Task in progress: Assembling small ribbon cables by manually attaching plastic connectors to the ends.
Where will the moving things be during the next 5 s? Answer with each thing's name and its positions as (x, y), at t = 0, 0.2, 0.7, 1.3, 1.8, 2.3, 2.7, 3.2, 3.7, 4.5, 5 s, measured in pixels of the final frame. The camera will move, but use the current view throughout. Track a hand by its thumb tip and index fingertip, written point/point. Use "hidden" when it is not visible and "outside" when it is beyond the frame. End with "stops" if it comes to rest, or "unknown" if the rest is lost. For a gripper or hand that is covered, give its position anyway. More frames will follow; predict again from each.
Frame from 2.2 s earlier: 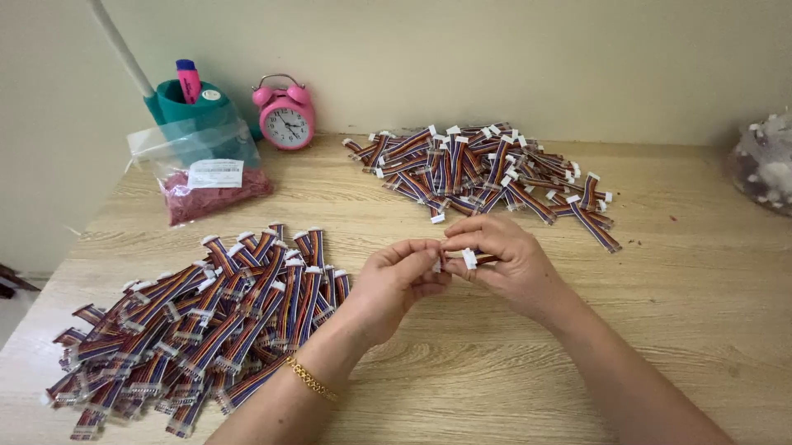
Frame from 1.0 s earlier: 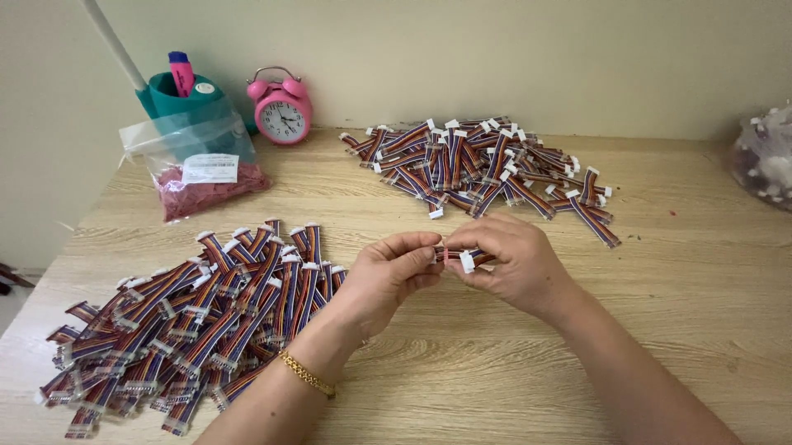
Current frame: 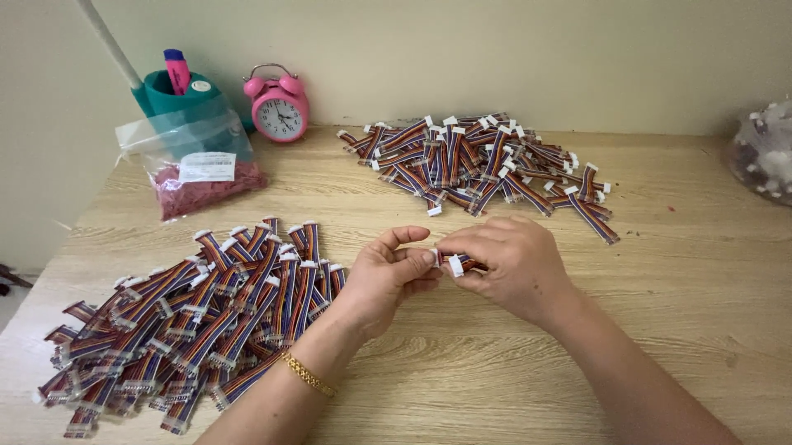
striped ribbon cable with white connector: (469, 263) (467, 263) (469, 263) (469, 268) (479, 243) (462, 253) (458, 255) (457, 256) (482, 225) (460, 198) (426, 185)
striped ribbon cable with white connector: (445, 260) (443, 258) (444, 259) (442, 261) (448, 252) (438, 251) (438, 254) (439, 254) (451, 247) (278, 289) hidden
left hand: (432, 255)/(425, 235) (428, 255)/(423, 236) (426, 257)/(420, 239) (429, 256)/(422, 241) (418, 249)/(421, 236) (428, 253)/(435, 240) (434, 255)/(442, 243) (437, 253)/(445, 239) (410, 237)/(419, 224) (273, 190)/(267, 186) (399, 246)/(408, 231)
right hand: (441, 264)/(437, 248) (439, 263)/(437, 247) (446, 267)/(441, 254) (450, 271)/(436, 255) (448, 263)/(456, 214) (461, 260)/(466, 265) (460, 257)/(465, 263) (457, 251)/(457, 267) (485, 227)/(477, 231) (449, 218)/(443, 204) (409, 200)/(422, 186)

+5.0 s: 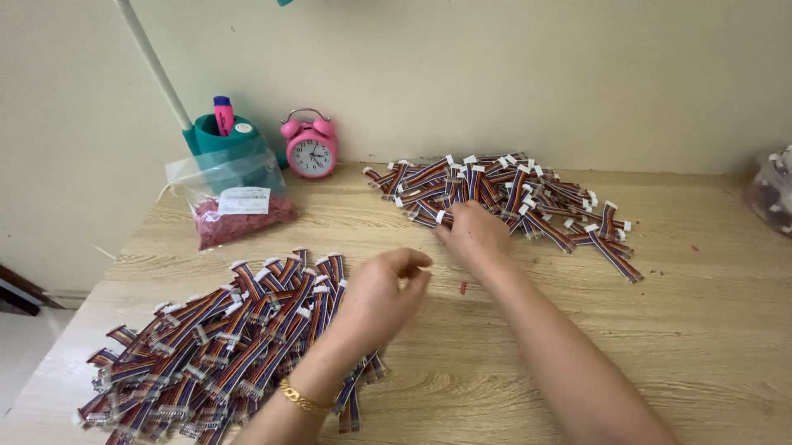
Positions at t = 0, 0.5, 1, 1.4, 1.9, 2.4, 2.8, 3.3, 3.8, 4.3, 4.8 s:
striped ribbon cable with white connector: (449, 220) (502, 236) (459, 259) (497, 219) (478, 242) (479, 261) (490, 238) (468, 279) (474, 267) (486, 249) (484, 251)
striped ribbon cable with white connector: hidden hidden hidden (449, 214) (441, 286) (442, 264) (433, 241) (423, 233) (424, 241) (450, 263) (451, 272)
small red plastic clip: (463, 287) (463, 287) (463, 287) (463, 287) (463, 287) (463, 287) (463, 287) (459, 279) (454, 270) (450, 262) (448, 265)
left hand: (426, 280)/(434, 265) (425, 274)/(418, 253) (424, 281)/(420, 254) (417, 264)/(417, 235) (448, 271)/(442, 248) (421, 248)/(423, 249) (395, 241)/(399, 235) (385, 232)/(391, 226) (393, 247)/(392, 232) (443, 266)/(446, 258) (441, 266)/(444, 264)
right hand: (433, 234)/(445, 221) (484, 251)/(497, 240) (446, 276)/(446, 259) (483, 229)/(475, 218) (458, 245)/(449, 233) (453, 272)/(455, 272) (465, 243)/(463, 260) (481, 291)/(471, 284) (459, 275)/(454, 270) (457, 258)/(454, 255) (456, 264)/(455, 255)

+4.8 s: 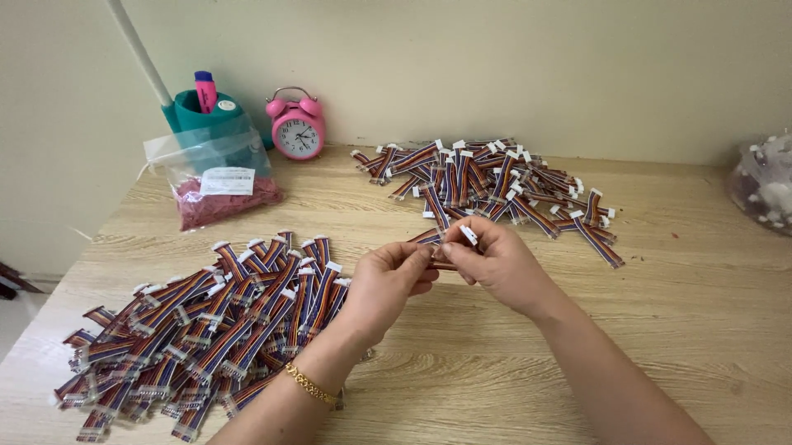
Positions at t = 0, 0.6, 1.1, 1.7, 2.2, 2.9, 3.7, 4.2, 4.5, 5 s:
striped ribbon cable with white connector: (473, 239) (456, 267) (469, 259) (463, 260) (460, 263) (457, 264) (460, 267) (458, 269) (450, 262) (446, 260)
left hand: (430, 253)/(433, 251) (430, 254)/(429, 264) (435, 256)/(432, 264) (424, 260)/(426, 242) (426, 260)/(428, 242) (423, 257)/(427, 252) (419, 261)/(417, 247) (423, 260)/(423, 251) (418, 254)/(423, 242) (415, 256)/(421, 245)
right hand: (445, 251)/(444, 242) (444, 279)/(433, 250) (439, 272)/(431, 255) (442, 273)/(438, 255) (439, 274)/(432, 256) (443, 268)/(433, 250) (438, 270)/(435, 254) (441, 270)/(433, 255) (433, 274)/(425, 241) (446, 269)/(455, 273)

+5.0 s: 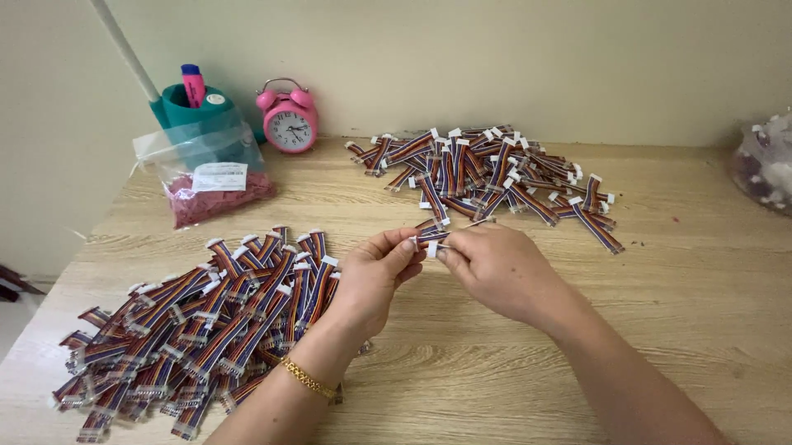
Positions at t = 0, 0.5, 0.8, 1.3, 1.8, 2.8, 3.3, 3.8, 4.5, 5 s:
striped ribbon cable with white connector: (442, 248) (438, 249) (437, 250) (442, 248) (442, 252) (474, 219) (461, 226) (418, 232) (466, 253) (506, 224)
striped ribbon cable with white connector: (422, 245) (423, 248) (421, 248) (424, 247) (426, 252) (374, 220) (390, 226) (256, 293) (274, 290) (274, 290)
striped ribbon cable with white connector: (426, 227) (426, 227) (426, 227) (426, 227) (426, 227) (426, 227) (426, 227) (395, 236) (433, 249) (452, 222)
left hand: (411, 245)/(417, 234) (418, 246)/(426, 236) (418, 248)/(426, 237) (421, 247)/(429, 235) (428, 250)/(435, 239) (328, 196)/(341, 188) (348, 207)/(358, 196) (265, 227)/(262, 224) (415, 251)/(414, 238) (411, 229)/(411, 221)
right hand: (442, 257)/(451, 261) (439, 256)/(455, 269) (439, 253)/(454, 267) (444, 253)/(457, 267) (443, 255)/(459, 270) (475, 230)/(464, 225) (454, 238)/(444, 233) (417, 244)/(406, 227) (464, 258)/(451, 251) (476, 227)/(474, 236)

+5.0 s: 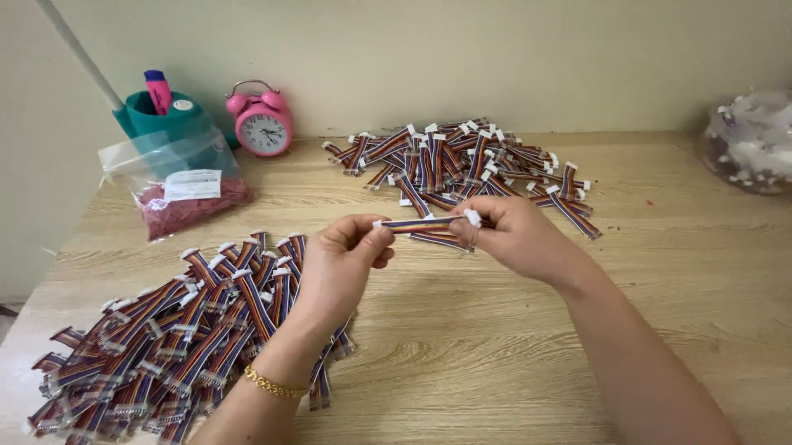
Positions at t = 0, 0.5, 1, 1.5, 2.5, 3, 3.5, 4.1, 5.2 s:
striped ribbon cable with white connector: (481, 221) (486, 217) (480, 223) (496, 221) (463, 240) (456, 241) (450, 248) (447, 254) (444, 253)
striped ribbon cable with white connector: (423, 225) (384, 197) (392, 205) (410, 236) (406, 248) (409, 247) (409, 251) (401, 254) (404, 258)
left hand: (388, 231)/(387, 223) (346, 214)/(349, 211) (358, 221)/(359, 215) (387, 234)/(390, 221) (406, 246)/(414, 245) (414, 247)/(418, 243) (413, 247)/(419, 252) (404, 248)/(410, 258) (405, 262)/(411, 246)
right hand: (452, 226)/(451, 235) (480, 229)/(475, 213) (482, 236)/(472, 222) (462, 217)/(448, 218) (427, 251)/(428, 263) (420, 252)/(425, 256) (422, 257)/(424, 257) (414, 266)/(402, 241) (423, 270)/(422, 249)

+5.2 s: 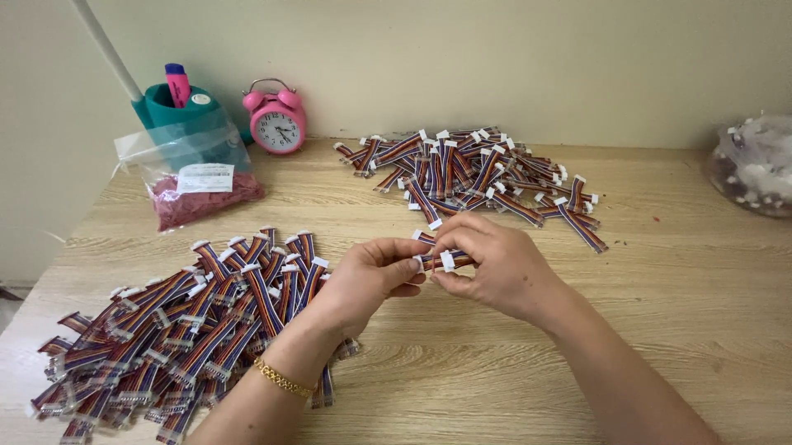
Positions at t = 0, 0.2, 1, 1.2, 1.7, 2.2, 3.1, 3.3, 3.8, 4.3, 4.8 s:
striped ribbon cable with white connector: (459, 260) (460, 260) (462, 265) (462, 265) (461, 260) (459, 263) (439, 258) (437, 258) (439, 258) (455, 241) (476, 244)
striped ribbon cable with white connector: (429, 262) (430, 264) (436, 267) (436, 266) (434, 261) (432, 258) (421, 252) (421, 255) (423, 257) (436, 255) (303, 254)
left hand: (418, 266)/(424, 250) (421, 263)/(428, 243) (421, 267)/(416, 243) (420, 268)/(416, 246) (418, 260)/(412, 240) (417, 257)/(408, 236) (407, 250)/(413, 237) (415, 255)/(421, 244) (419, 256)/(427, 244) (402, 249)/(410, 237) (307, 226)/(304, 226)
right hand: (437, 275)/(437, 254) (438, 275)/(437, 253) (438, 277)/(430, 262) (438, 278)/(432, 259) (435, 268)/(426, 251) (430, 264)/(422, 246) (442, 261)/(447, 265) (441, 261)/(445, 267) (443, 257)/(439, 267) (459, 239)/(451, 248) (458, 257)/(467, 240)

